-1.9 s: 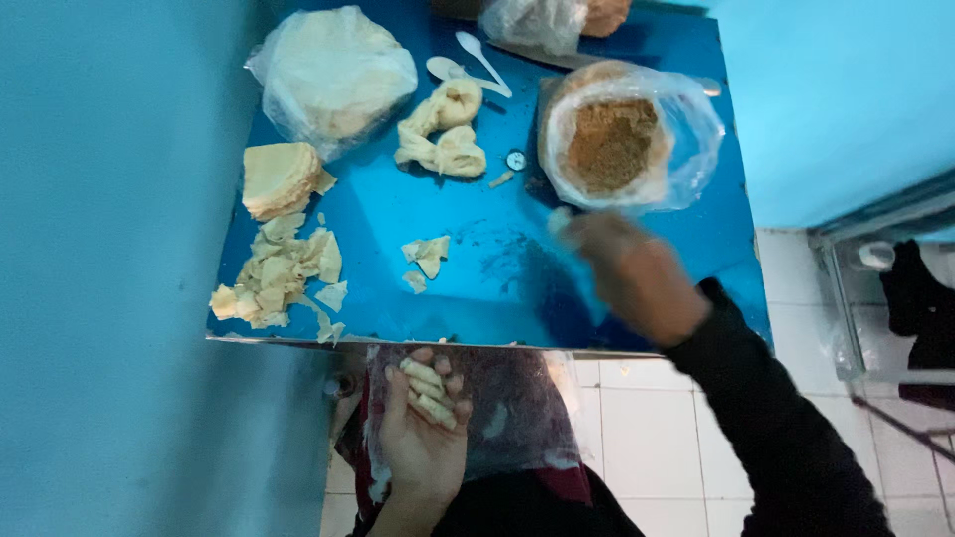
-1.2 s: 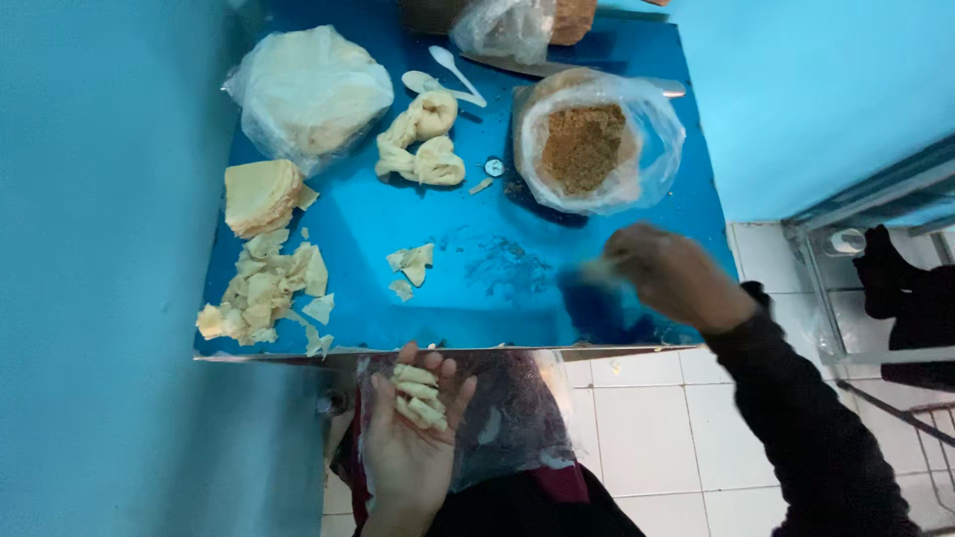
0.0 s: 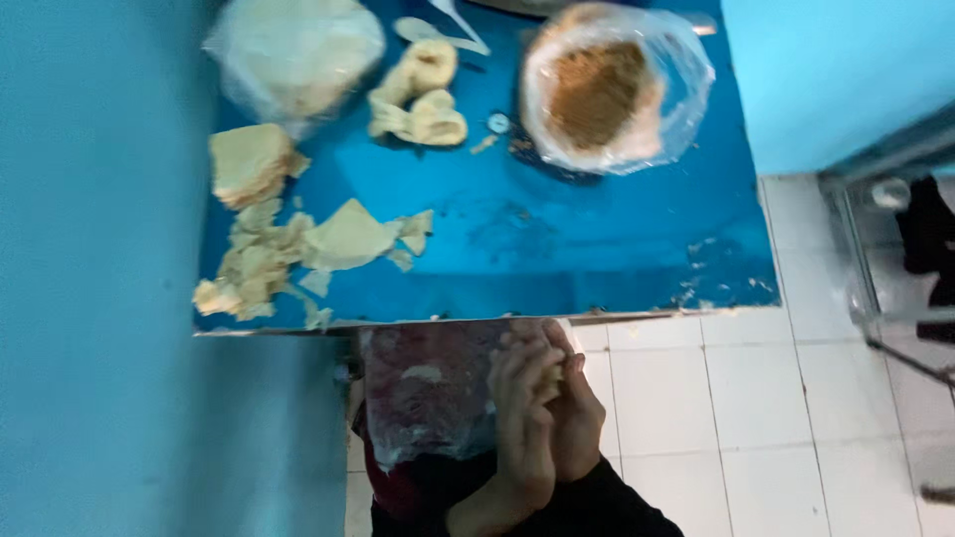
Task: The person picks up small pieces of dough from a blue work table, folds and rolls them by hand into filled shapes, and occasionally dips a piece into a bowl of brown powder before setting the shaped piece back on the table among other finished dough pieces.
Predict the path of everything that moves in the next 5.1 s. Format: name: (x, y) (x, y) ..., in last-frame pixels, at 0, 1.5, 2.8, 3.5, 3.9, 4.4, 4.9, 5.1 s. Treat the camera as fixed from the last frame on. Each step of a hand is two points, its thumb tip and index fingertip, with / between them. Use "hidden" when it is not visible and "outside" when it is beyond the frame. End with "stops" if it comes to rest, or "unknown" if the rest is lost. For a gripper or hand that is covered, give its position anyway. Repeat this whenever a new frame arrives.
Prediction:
thin pastry wrapper: hidden hidden (444, 213) (539, 262) (529, 281) stops
layered triangular pastry wrappers: (349, 237) (349, 237) (359, 220) (354, 242) stops
left hand: (532, 400)/(543, 360) (523, 446)/(523, 425) (349, 249)/(337, 228) (530, 250)/(532, 205) (519, 325)/(513, 304) (516, 321)/(512, 296) (505, 302)/(500, 284) (500, 298)/(497, 278)
right hand: (577, 358)/(539, 327) (663, 414)/(656, 409) (457, 192)/(443, 199) (564, 278)/(568, 258) (734, 337)/(726, 300) (482, 101)/(463, 90) (387, 91)/(378, 84) (377, 91)/(363, 71)

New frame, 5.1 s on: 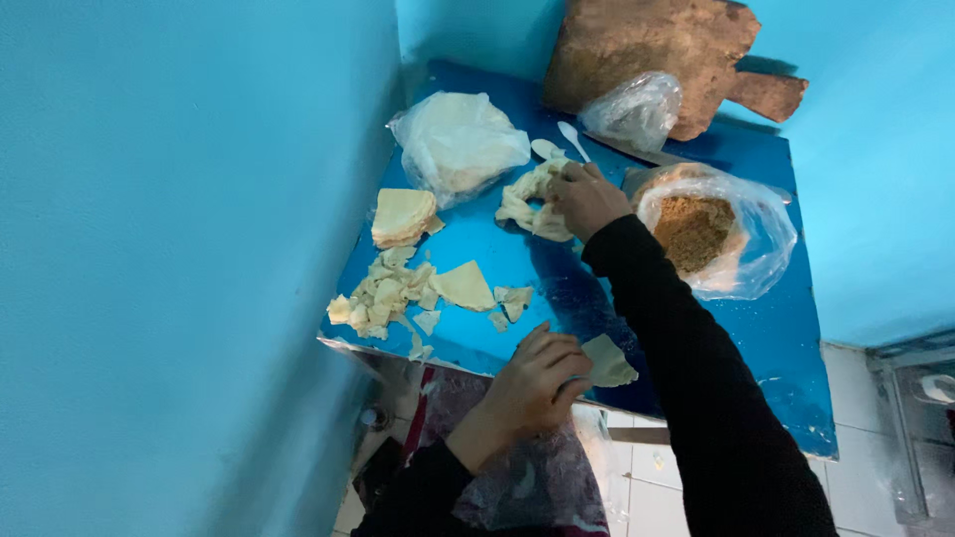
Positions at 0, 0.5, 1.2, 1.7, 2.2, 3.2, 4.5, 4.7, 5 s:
long lump of soft dough: (536, 201) (589, 124) (583, 417) (578, 436) (581, 455) (567, 436) (580, 444) (589, 437) (573, 444)
left hand: (595, 378)/(596, 360) (688, 200)/(613, 63) (623, 507)/outside (612, 512)/(611, 526) (611, 506)/(571, 435) (587, 471)/(595, 450) (581, 446)/(602, 457) (602, 465)/(603, 433) (578, 449)/(595, 458)
right hand: (537, 192)/(531, 177) (635, 50)/(619, 35) (637, 390)/(642, 397) (631, 419)/(633, 421) (631, 450)/(635, 449) (606, 465)/(607, 451) (606, 458)/(609, 444) (611, 449)/(620, 447) (605, 470)/(614, 453)

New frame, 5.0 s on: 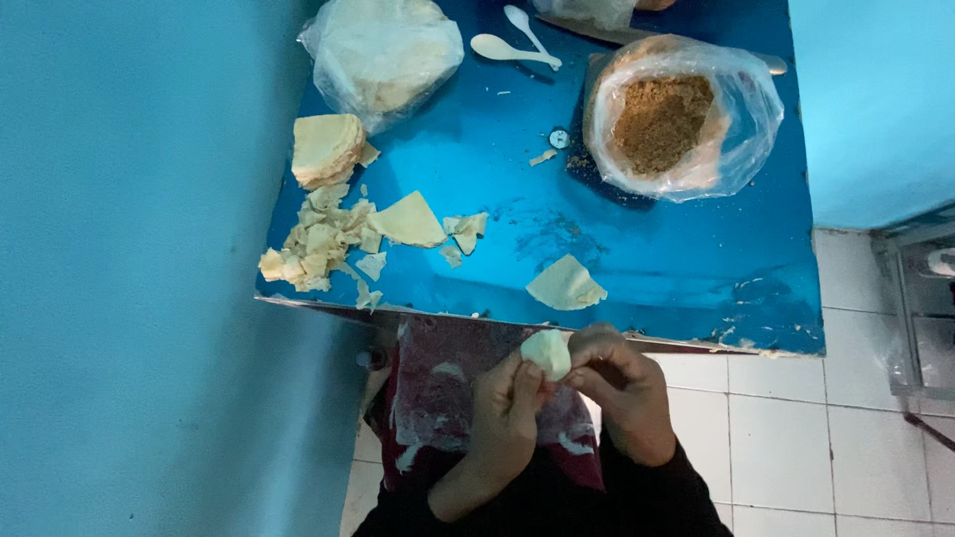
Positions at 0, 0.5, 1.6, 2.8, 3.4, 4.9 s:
long lump of soft dough: (545, 355) (549, 354) (751, 446) (759, 439) (754, 455) (491, 109)
left hand: (533, 361)/(555, 368) (533, 360)/(560, 365) (748, 467)/(757, 450) (761, 470)/(758, 441) (760, 470)/(759, 455) (463, 58)/(489, 40)
right hand: (565, 379)/(573, 361) (558, 391)/(551, 352) (818, 355)/(811, 354) (828, 343)/(823, 336) (813, 385)/(813, 331) (730, 317)/(718, 297)

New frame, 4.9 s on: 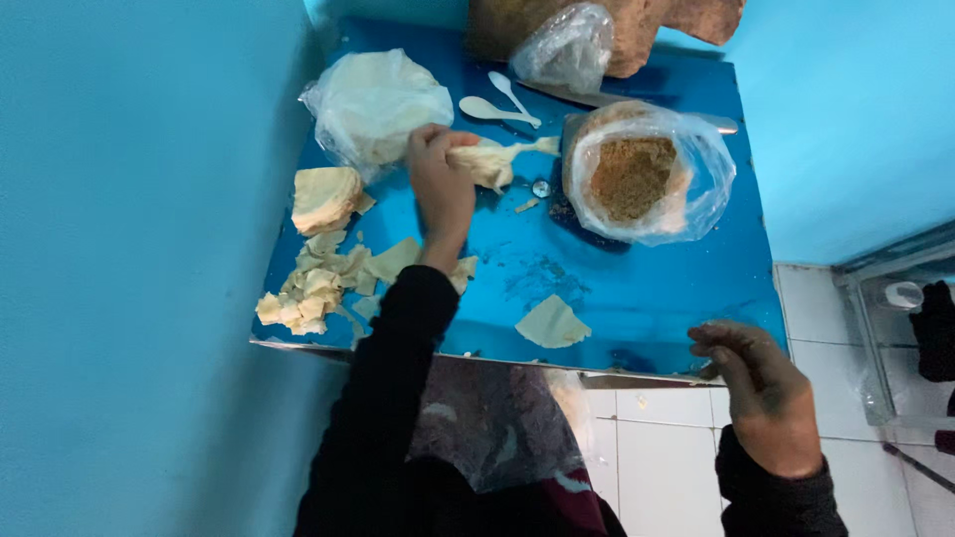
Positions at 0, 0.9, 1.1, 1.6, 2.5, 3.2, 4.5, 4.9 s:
long lump of soft dough: (483, 161) (464, 166) stops
left hand: (462, 120)/(485, 105) (513, 313)/(542, 283) (538, 373)/(554, 346) (525, 381)/(543, 360) (522, 376)/(537, 357) (524, 377)/(537, 359) (524, 378)/(541, 357) (528, 374)/(543, 354)
right hand: (720, 356)/(706, 336) (671, 409)/(662, 382) (770, 435)/(749, 397) (751, 418)/(720, 398) (569, 343)/(543, 308) (597, 308)/(570, 291) (679, 295)/(644, 272) (639, 154)/(636, 138)

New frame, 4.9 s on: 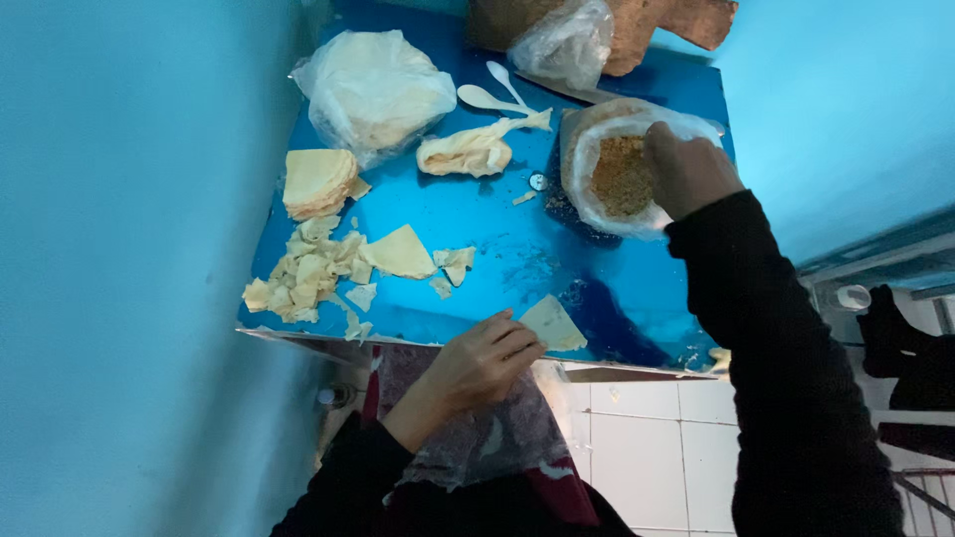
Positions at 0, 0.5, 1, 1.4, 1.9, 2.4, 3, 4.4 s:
left hand: (532, 363)/(549, 343) (531, 358)/(542, 341) (522, 329)/(510, 325) (518, 329)/(508, 326) (527, 327)/(517, 326) (527, 334)/(527, 327) (527, 352)/(539, 330) (533, 350)/(542, 331)
right hand: (647, 149)/(645, 133) (586, 179)/(594, 149) (620, 217)/(638, 200) (548, 336)/(542, 327) (589, 351)/(577, 331) (589, 343)/(586, 323) (590, 351)/(580, 318) (571, 344)/(569, 308)

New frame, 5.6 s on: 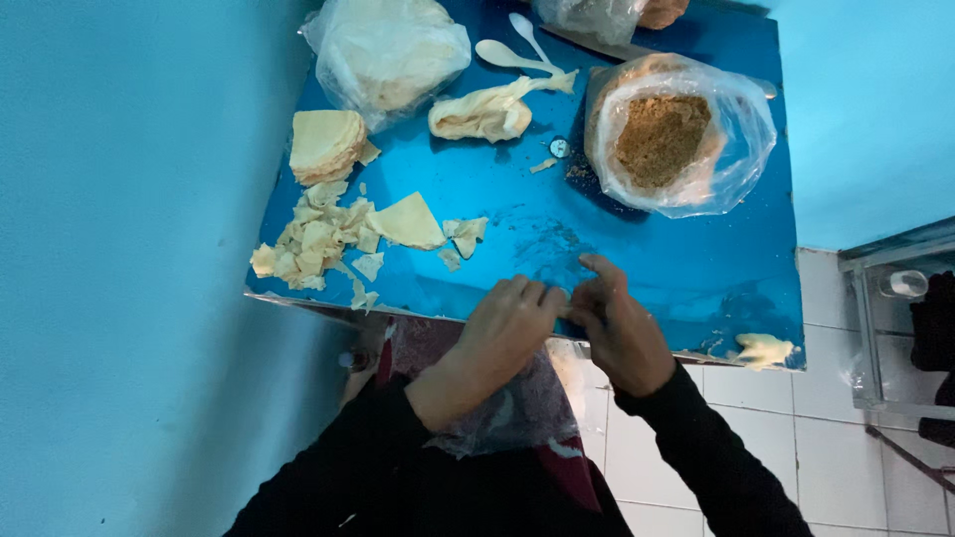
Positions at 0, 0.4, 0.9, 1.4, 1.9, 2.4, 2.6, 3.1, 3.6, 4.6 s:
thin pastry wrapper: (566, 309) (560, 296) (576, 279) (635, 267) stops
layered triangular pastry wrappers: (407, 222) (407, 222) (407, 222) (421, 231) (414, 210) (498, 259) (508, 271) (510, 288) (516, 294) (400, 245)
left hand: (542, 317)/(546, 305) (560, 345)/(552, 293) (409, 215)/(409, 201) (407, 193)/(405, 192) (373, 235)/(389, 218) (482, 278)/(486, 245) (493, 282)/(494, 246) (498, 288)/(497, 260) (503, 291)/(496, 266) (521, 327)/(525, 298)
right hand: (575, 315)/(589, 265) (592, 348)/(576, 295) (578, 282)/(599, 240) (465, 268)/(457, 240) (420, 218)/(446, 152) (508, 288)/(548, 238) (530, 284)/(559, 240) (532, 292)/(554, 252) (540, 289)/(558, 254) (590, 333)/(605, 289)

